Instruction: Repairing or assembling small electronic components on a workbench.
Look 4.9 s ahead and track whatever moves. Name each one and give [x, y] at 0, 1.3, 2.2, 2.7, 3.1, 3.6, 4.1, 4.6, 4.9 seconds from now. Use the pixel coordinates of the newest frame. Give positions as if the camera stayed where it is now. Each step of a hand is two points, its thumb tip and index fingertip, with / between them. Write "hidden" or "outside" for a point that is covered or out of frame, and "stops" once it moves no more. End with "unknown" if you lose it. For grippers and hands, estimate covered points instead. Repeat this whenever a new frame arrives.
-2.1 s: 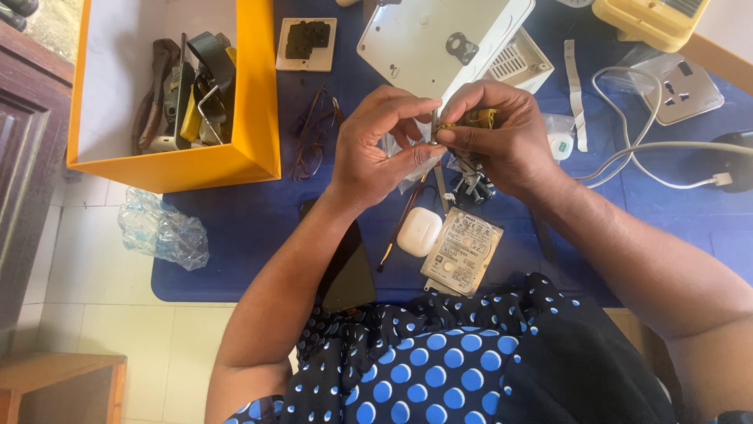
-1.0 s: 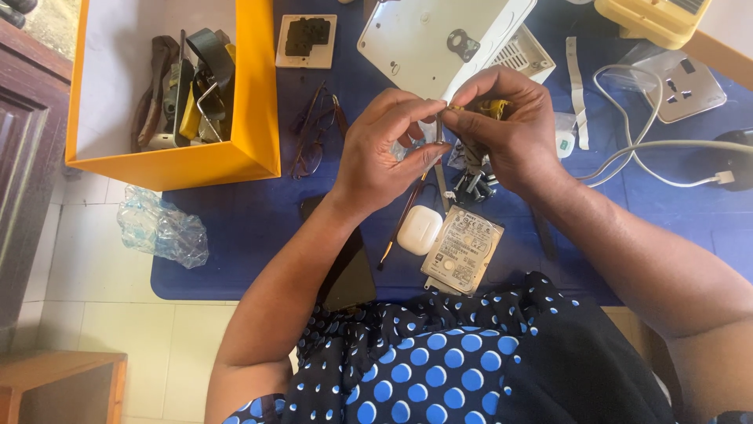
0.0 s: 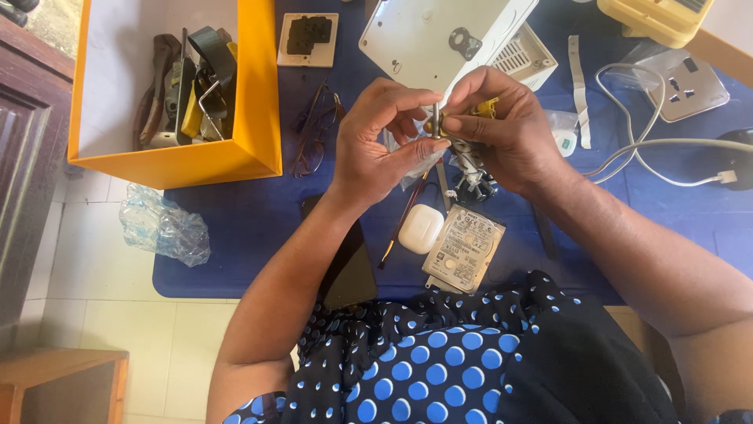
yellow and black patterned cloth: [478, 115] [479, 121] [479, 128] [475, 133] [477, 129] [476, 131] [478, 122] [473, 129] [468, 126]
right hand: [452, 122]/[457, 105] [450, 124]/[456, 108] [459, 116]/[472, 104] [458, 110]/[461, 100] [457, 112]/[467, 102] [461, 107]/[460, 98] [453, 124]/[455, 107] [458, 108]/[463, 97] [463, 99]/[456, 89]

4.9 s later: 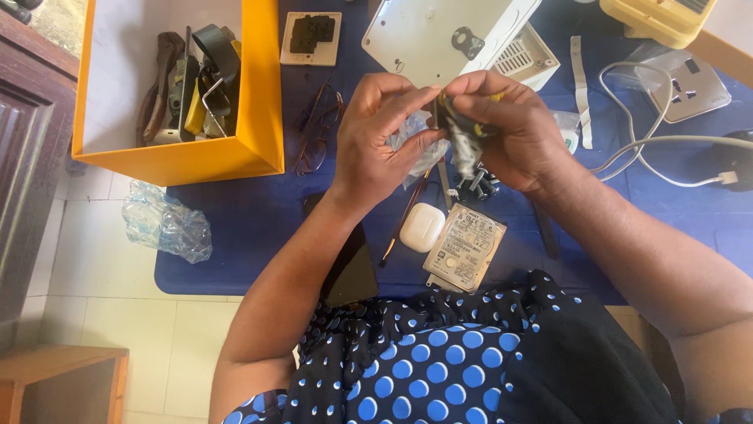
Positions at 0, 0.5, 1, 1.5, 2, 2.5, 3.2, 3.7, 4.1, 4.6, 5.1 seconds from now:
yellow and black patterned cloth: [468, 127] [476, 132] [473, 132] [477, 124] [476, 126] [475, 128] [482, 125] [481, 119] [481, 117] [486, 122] [487, 119]
long silver metal bolt: [437, 113] [442, 120] [436, 115] [437, 121] [437, 122] [425, 115] [430, 125] [435, 127] [439, 131] [430, 128] [429, 125]
left hand: [441, 136]/[435, 87] [448, 145]/[445, 97] [444, 139]/[435, 91] [450, 145]/[438, 89] [440, 139]/[441, 104] [433, 125]/[423, 118] [434, 136]/[422, 132] [435, 140]/[428, 136] [443, 141]/[433, 134] [438, 134]/[420, 136] [439, 140]/[421, 134]
right hand: [464, 100]/[456, 90] [458, 111]/[462, 101] [460, 109]/[459, 99] [454, 124]/[455, 111] [454, 120]/[455, 108] [453, 115]/[454, 107] [446, 129]/[451, 117] [452, 120]/[453, 108] [453, 116]/[456, 104] [450, 130]/[458, 113] [453, 125]/[462, 109]

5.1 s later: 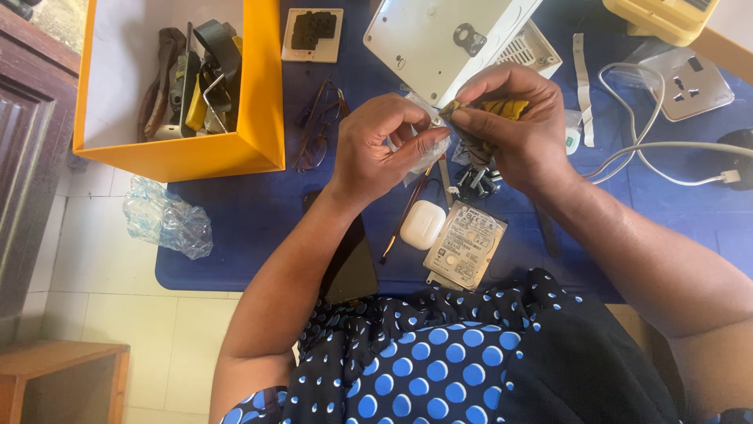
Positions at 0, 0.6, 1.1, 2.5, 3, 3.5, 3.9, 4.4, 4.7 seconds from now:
yellow and black patterned cloth: [494, 113] [491, 115] [489, 113] [500, 87] [463, 68] [467, 50] [466, 51] [451, 64] [423, 81]
long silver metal bolt: [434, 119] [438, 122] [437, 124] [441, 101] [408, 90] [409, 88] [406, 93] [383, 115] hidden
left hand: [444, 135]/[426, 128] [442, 137]/[427, 123] [448, 137]/[439, 123] [440, 112]/[443, 97] [408, 101]/[402, 85] [407, 95]/[404, 67] [408, 102]/[401, 72] [384, 121]/[379, 91] [341, 177]/[332, 145]
right hand: [459, 119]/[468, 103] [458, 123]/[460, 107] [461, 117]/[465, 101] [459, 103]/[455, 86] [424, 94]/[412, 74] [434, 75]/[429, 69] [434, 79]/[426, 70] [412, 94]/[407, 82] [394, 110]/[389, 101]

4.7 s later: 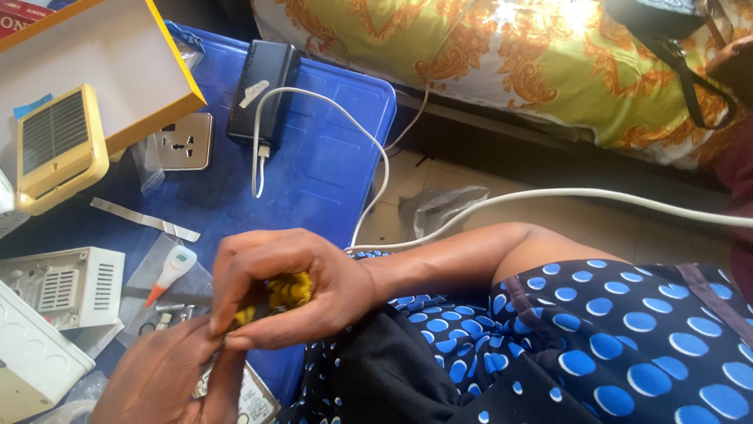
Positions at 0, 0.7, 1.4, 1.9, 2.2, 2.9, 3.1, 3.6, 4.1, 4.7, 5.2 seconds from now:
yellow and black patterned cloth: [278, 293] [186, 283] [470, 167] [457, 173] [462, 166] [460, 181] [454, 174] [447, 171] [448, 168] [449, 175] [452, 177]
right hand: [242, 345]/[239, 332] [159, 338]/[158, 328] [426, 164]/[428, 153] [413, 180]/[424, 173] [423, 167]/[433, 158] [418, 177]/[425, 168] [410, 180]/[419, 173] [418, 165]/[422, 159] [417, 163]/[422, 157] [414, 172]/[420, 166] [425, 162]/[429, 157]

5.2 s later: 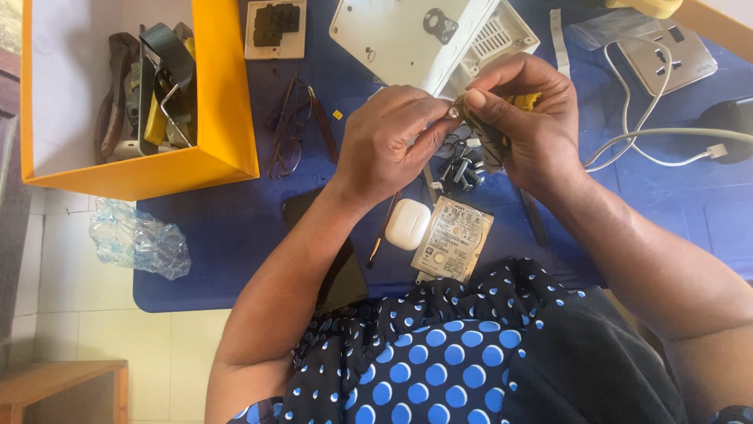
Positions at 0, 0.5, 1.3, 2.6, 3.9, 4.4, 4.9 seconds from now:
yellow and black patterned cloth: [504, 118] [501, 119] [498, 117] [476, 134] [460, 138] [469, 152] [483, 144]
long silver metal bolt: [454, 112] [454, 115] [452, 108] [424, 125] hidden hidden hidden
small clear plastic bag: [388, 97] [388, 97] [388, 97] [388, 97] [397, 138] [411, 145] [407, 132]
left hand: [457, 123]/[447, 110] [457, 127]/[447, 116] [457, 127]/[460, 87] [428, 125]/[433, 111] [406, 117]/[407, 103] [389, 124]/[408, 111] [406, 117]/[402, 114]
right hand: [475, 99]/[481, 92] [467, 107]/[474, 99] [465, 103]/[480, 96] [435, 140]/[435, 136] [425, 162]/[417, 145] [434, 172]/[425, 151] [451, 144]/[449, 137]

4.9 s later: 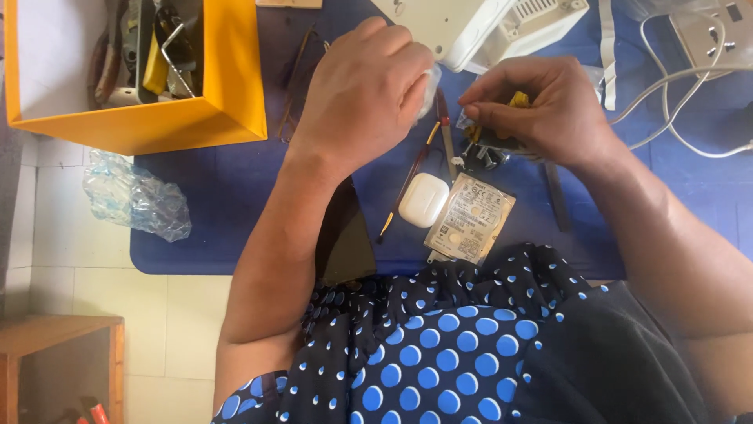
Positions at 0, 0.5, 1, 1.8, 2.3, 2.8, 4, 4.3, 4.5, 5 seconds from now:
yellow and black patterned cloth: [508, 111] [511, 124] [506, 124] [524, 106] [538, 93] [509, 94] [494, 90] [495, 92] [493, 92] [491, 103]
short silver metal screw cap: hidden [477, 143] [470, 131] [465, 85] [470, 92] [472, 92] [470, 83] [469, 78] [468, 82] [471, 90]
small clear plastic bag: [425, 92] [415, 71] [405, 47] [391, 41] [391, 41] [391, 41] [391, 41] hidden hidden hidden
left hand: [424, 75]/[420, 70] [447, 85]/[445, 75] [453, 95]/[444, 91] [461, 99]/[479, 69] [459, 103]/[470, 76] [467, 107]/[480, 85] [455, 94]/[463, 75] [455, 91]/[463, 71] [456, 91]/[466, 71] [457, 98]/[464, 81]
right hand: [472, 109]/[470, 102] [492, 152]/[476, 136] [478, 146]/[466, 133] [469, 105]/[475, 92] [516, 49]/[534, 35] [500, 74]/[516, 68] [497, 75]/[502, 59] [497, 82]/[501, 64] [489, 94]/[496, 72] [492, 87]/[495, 69]

